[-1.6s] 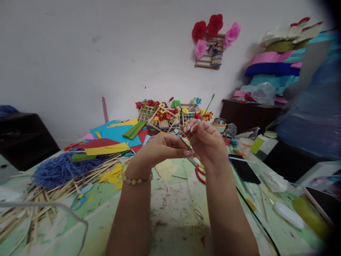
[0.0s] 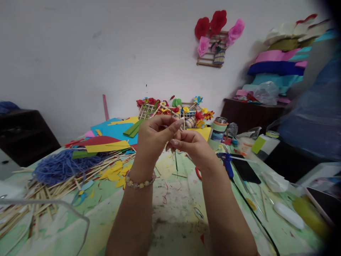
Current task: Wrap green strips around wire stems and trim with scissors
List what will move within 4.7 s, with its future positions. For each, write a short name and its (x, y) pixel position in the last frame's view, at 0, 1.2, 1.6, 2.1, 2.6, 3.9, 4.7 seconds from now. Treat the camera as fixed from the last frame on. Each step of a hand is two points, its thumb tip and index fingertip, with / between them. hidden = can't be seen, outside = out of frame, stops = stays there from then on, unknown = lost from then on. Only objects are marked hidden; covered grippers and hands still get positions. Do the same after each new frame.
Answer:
green-wrapped wire stem: (175, 146) (148, 129) (153, 123) (155, 124) (154, 124) (146, 114) (150, 116)
left hand: (182, 120)/(177, 123) (144, 108)/(142, 112) (167, 117)/(161, 124) (167, 120)/(161, 128) (163, 120)/(162, 124) (153, 109)/(157, 109) (169, 119)/(170, 124)
right hand: (171, 140)/(176, 147) (166, 151)/(170, 155) (168, 148)/(173, 151) (169, 151)/(174, 152) (174, 148)/(176, 150) (173, 140)/(172, 138) (180, 132)/(179, 131)

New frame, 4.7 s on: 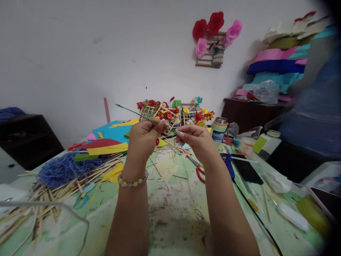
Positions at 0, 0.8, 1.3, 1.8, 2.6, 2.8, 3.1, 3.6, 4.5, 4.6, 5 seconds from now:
green-wrapped wire stem: (147, 119) (156, 110) (192, 135) (202, 130) (208, 139) (208, 140) (207, 137) (208, 140) (206, 139) (206, 139) (208, 137)
left hand: (166, 121)/(167, 126) (176, 120)/(175, 127) (195, 147)/(191, 154) (197, 155)/(191, 162) (197, 165)/(191, 170) (197, 165)/(191, 170) (195, 163)/(189, 170) (195, 165)/(188, 171) (195, 165)/(188, 171) (194, 165)/(188, 171) (191, 163)/(184, 169)
right hand: (178, 134)/(177, 133) (182, 132)/(179, 131) (193, 123)/(189, 123) (206, 119)/(203, 120) (222, 118)/(220, 125) (222, 117)/(223, 128) (225, 117)/(221, 124) (225, 119)/(224, 124) (225, 114)/(225, 126) (224, 113)/(223, 125) (227, 119)/(220, 119)

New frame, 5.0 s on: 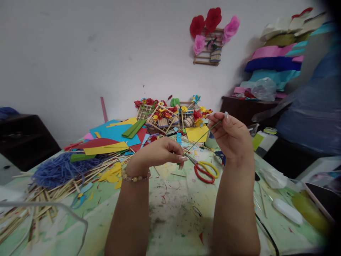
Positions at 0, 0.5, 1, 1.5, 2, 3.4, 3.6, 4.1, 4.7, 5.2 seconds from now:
green-wrapped wire stem: (204, 134) (204, 136) (202, 136) (203, 134) (203, 136) (197, 133) (196, 133) (185, 136) (169, 139) (172, 146)
left hand: (187, 161)/(181, 167) (188, 161)/(181, 167) (187, 161)/(181, 167) (187, 158)/(181, 164) (186, 160)/(180, 166) (186, 161)/(179, 167) (185, 157)/(178, 163) (182, 154)/(176, 161) (167, 124)/(166, 125) (177, 123)/(172, 133)
right hand: (223, 116)/(217, 117) (220, 115)/(215, 123) (221, 109)/(218, 123) (227, 112)/(219, 121) (224, 112)/(221, 122) (206, 116)/(204, 123) (207, 115)/(208, 122) (191, 122)/(193, 128) (169, 148)/(173, 153) (167, 139)/(173, 142)

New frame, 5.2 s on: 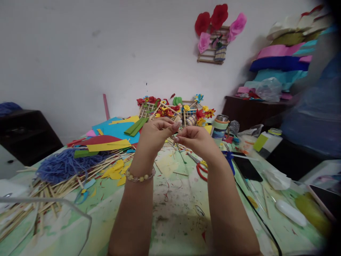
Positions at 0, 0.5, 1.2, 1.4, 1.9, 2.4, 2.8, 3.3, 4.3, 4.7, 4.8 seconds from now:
green-wrapped wire stem: (178, 144) (170, 148) (172, 147) (168, 149) (168, 150) (170, 150) (162, 133) (157, 136) (159, 133) (158, 131) (163, 127)
left hand: (184, 121)/(178, 132) (178, 120)/(171, 131) (176, 119)/(171, 130) (174, 119)/(170, 128) (174, 118)/(168, 129) (174, 116)/(170, 128) (164, 110)/(163, 123) (161, 110)/(162, 126) (157, 115)/(161, 123) (158, 110)/(161, 117) (166, 113)/(167, 119)
right hand: (173, 138)/(178, 141) (166, 142)/(168, 145) (166, 142)/(169, 143) (164, 142)/(167, 144) (161, 141)/(165, 146) (163, 146)/(169, 150) (160, 140)/(165, 144) (162, 145)/(165, 150) (167, 138)/(168, 144) (169, 136)/(168, 141) (171, 134)/(170, 139)

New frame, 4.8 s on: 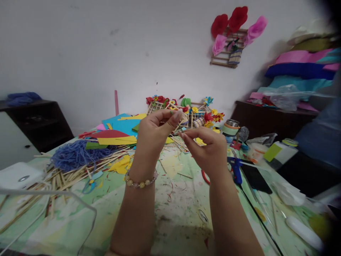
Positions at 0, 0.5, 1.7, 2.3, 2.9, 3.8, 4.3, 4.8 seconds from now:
green-wrapped wire stem: (176, 127) (166, 128) (176, 130) (174, 129) (169, 127) (170, 119) (175, 123) (170, 123)
left hand: (182, 113)/(181, 119) (168, 108)/(169, 118) (186, 118)/(177, 128) (180, 113)/(181, 121) (172, 112)/(174, 122) (178, 117)/(181, 112) (185, 120)/(178, 128) (176, 112)/(179, 122)
right hand: (184, 135)/(182, 140) (179, 141)/(180, 147) (182, 135)/(183, 142) (178, 138)/(181, 143) (175, 140)/(177, 144) (177, 138)/(177, 143) (181, 135)/(181, 140) (181, 136)/(180, 141)

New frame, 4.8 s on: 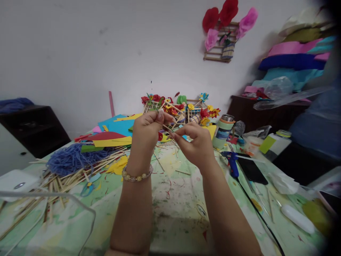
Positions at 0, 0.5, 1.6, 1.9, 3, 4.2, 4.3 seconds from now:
green-wrapped wire stem: (161, 122) (161, 117) (158, 111) (159, 113) (158, 111) (152, 104) (151, 104)
left hand: (166, 110)/(170, 119) (174, 115)/(171, 124) (167, 116)/(167, 122) (166, 115)/(168, 121) (164, 115)/(164, 121) (165, 103)/(159, 121) (165, 104)/(157, 121)
right hand: (173, 134)/(173, 139) (174, 132)/(174, 137) (172, 135)/(172, 140) (174, 133)/(172, 140) (174, 133)/(172, 144) (175, 131)/(179, 143) (175, 131)/(179, 143)

